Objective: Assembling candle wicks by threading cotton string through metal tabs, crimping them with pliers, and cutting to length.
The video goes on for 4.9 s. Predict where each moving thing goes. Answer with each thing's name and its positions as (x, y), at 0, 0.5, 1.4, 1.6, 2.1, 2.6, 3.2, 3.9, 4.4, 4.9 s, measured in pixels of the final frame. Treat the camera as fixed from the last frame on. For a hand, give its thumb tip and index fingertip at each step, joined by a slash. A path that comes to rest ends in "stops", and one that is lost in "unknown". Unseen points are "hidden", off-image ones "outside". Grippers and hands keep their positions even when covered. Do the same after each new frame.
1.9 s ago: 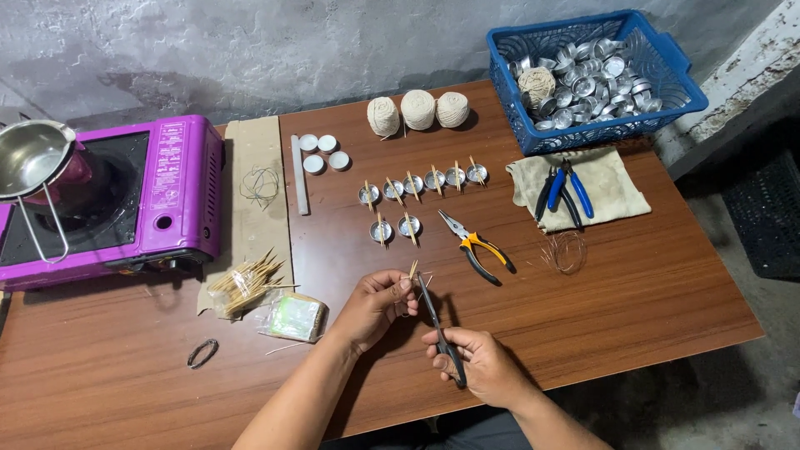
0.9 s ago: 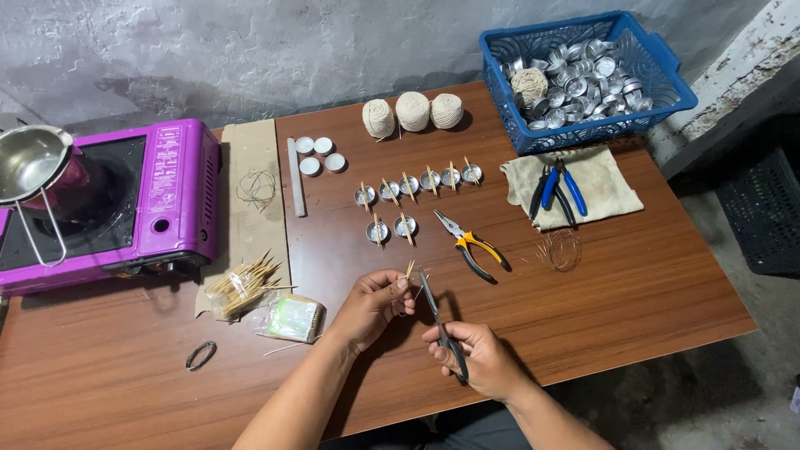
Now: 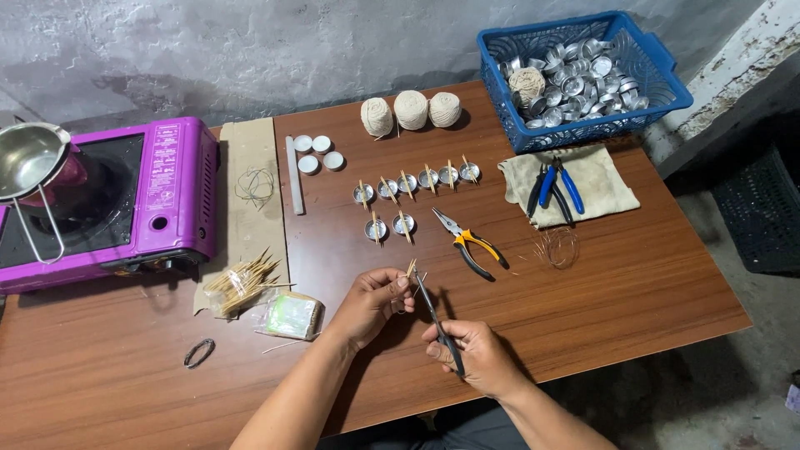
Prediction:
black-handled scissors: (439, 328) (464, 320) (525, 281) (539, 299) stops
length of white cotton string: (419, 286) (419, 288) (419, 289) (419, 289) (414, 299) (408, 307) (407, 307) (412, 297) stops
right hand: (426, 349)/(422, 342) (458, 353)/(482, 317) (532, 321)/(534, 325) (456, 290)/(445, 286) (411, 283)/(404, 283) (417, 275)/(415, 276) stops

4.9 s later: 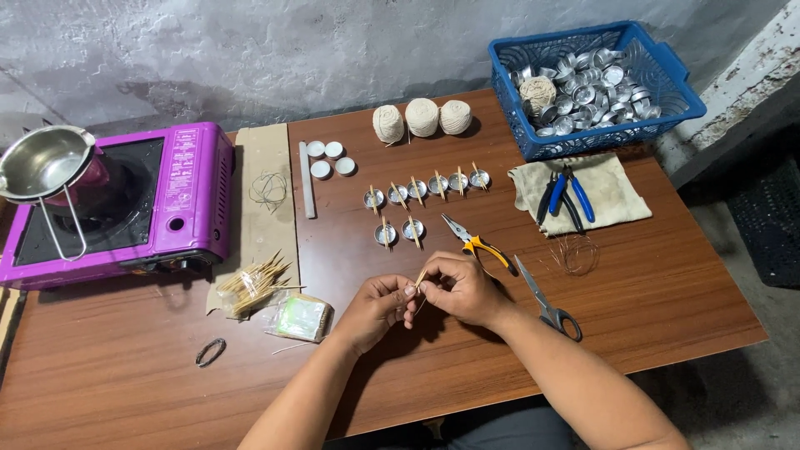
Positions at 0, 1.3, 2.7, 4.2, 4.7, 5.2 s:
yellow and black needle-nose pliers: (476, 245) (476, 245) (478, 233) (437, 298) stops
small bundle of toothpicks: (419, 281) (421, 279) (399, 270) (391, 273) stops
length of white cotton string: (419, 307) (407, 319) (390, 324) stops
left hand: (417, 287)/(420, 295) (417, 286)/(421, 281) (399, 274)/(401, 267) (390, 280)/(393, 280) stops
right hand: (420, 282)/(422, 283) (424, 281)/(422, 283) (489, 249)/(478, 225) (448, 306)/(428, 306) stops

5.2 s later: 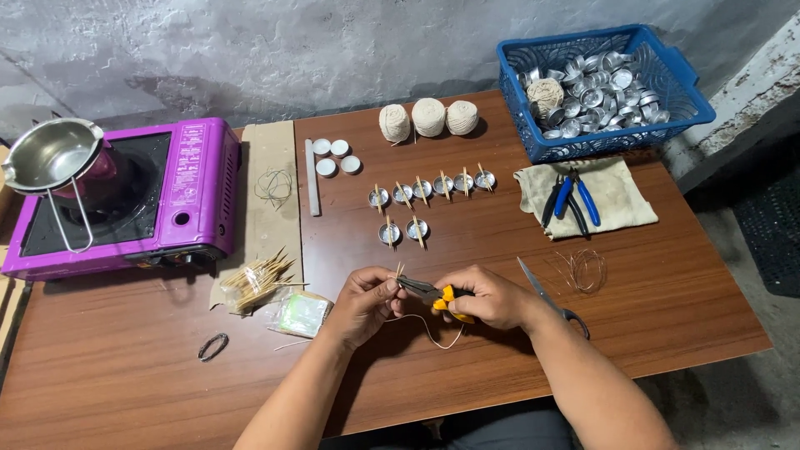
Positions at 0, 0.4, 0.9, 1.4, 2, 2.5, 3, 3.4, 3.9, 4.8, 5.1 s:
yellow and black needle-nose pliers: (442, 300) (441, 301) (436, 310) (433, 311) (432, 312) (426, 316) (425, 304) (427, 297) (430, 293) (425, 309) (424, 309)
small bundle of toothpicks: (399, 274) (398, 279) (400, 280) (393, 281) (393, 281) (386, 280) (385, 266) (385, 263) (396, 255) (391, 276) (393, 276)
left hand: (397, 283)/(400, 280) (399, 284)/(400, 281) (405, 288)/(405, 284) (399, 282)/(401, 273) (398, 285)/(397, 277) (385, 279)/(382, 252) (387, 277)/(382, 266) (377, 265)/(377, 255) (388, 274)/(387, 262) (404, 281)/(403, 265) (361, 279)/(388, 257)
right hand: (450, 308)/(432, 311) (434, 310)/(440, 327) (436, 312)/(429, 326) (435, 309)/(422, 330) (437, 309)/(425, 331) (428, 315)/(417, 334) (425, 301)/(415, 315) (425, 297)/(415, 305) (428, 293)/(416, 302) (420, 308)/(415, 320) (420, 311)/(421, 326)

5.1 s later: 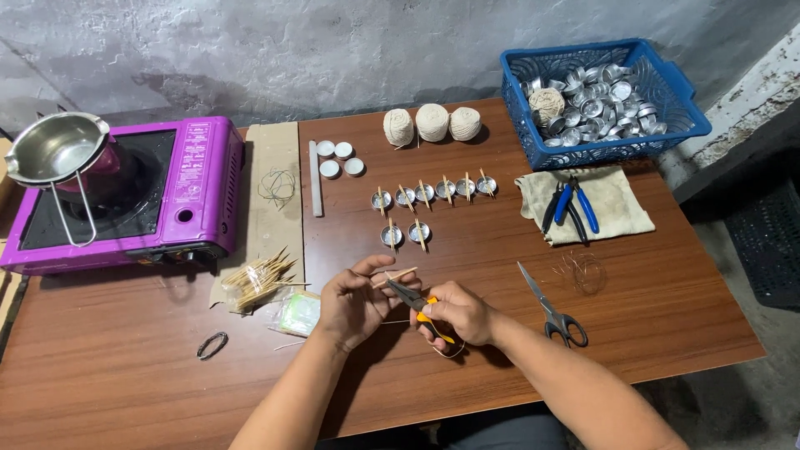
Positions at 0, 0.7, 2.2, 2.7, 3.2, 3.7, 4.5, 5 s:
yellow and black needle-nose pliers: (426, 310) (429, 297) (455, 253) (462, 253) (471, 254) stops
small bundle of toothpicks: (395, 278) (393, 262) (389, 262) (395, 264) (419, 282) stops
left hand: (363, 279)/(390, 258) (379, 265)/(376, 262) (397, 271)/(399, 262) (408, 275)/(404, 270) (430, 299)/(427, 292) (429, 299)/(422, 296) (423, 293)/(419, 295) (422, 298)/(418, 297)
right hand: (421, 312)/(422, 327) (427, 297)/(419, 311) (448, 263)/(444, 243) (458, 268)/(462, 242) (421, 283)/(414, 273) (417, 283)/(418, 288) (547, 153)/(541, 156) (545, 110)/(557, 110)

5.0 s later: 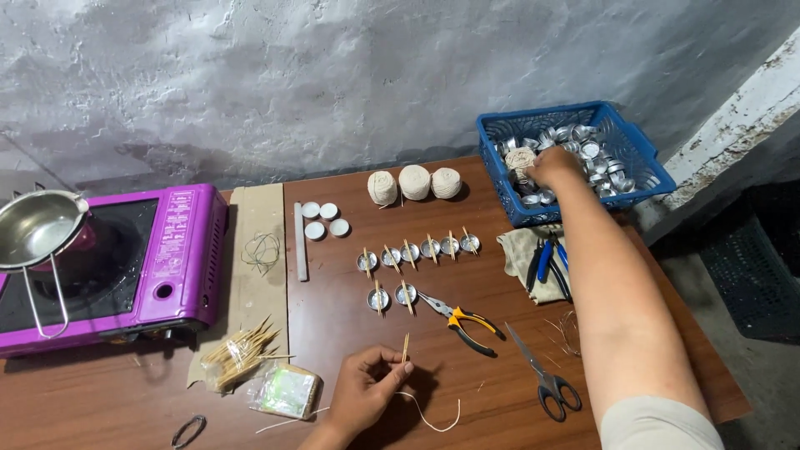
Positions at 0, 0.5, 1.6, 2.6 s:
yellow and black needle-nose pliers: (459, 319) (459, 319) (454, 323) (519, 329)
small bundle of toothpicks: (405, 350) (406, 352) (400, 343) (393, 331)
empty aluminium tealight cup: hidden (563, 152) (433, 283) (424, 296)
left hand: (412, 369)/(408, 369) (412, 369)/(408, 369) (407, 360)/(405, 360) (401, 348)/(397, 346)
right hand: (523, 170)/(534, 169) (560, 153)/(565, 147) (443, 343)/(450, 308) (431, 309)/(422, 293)

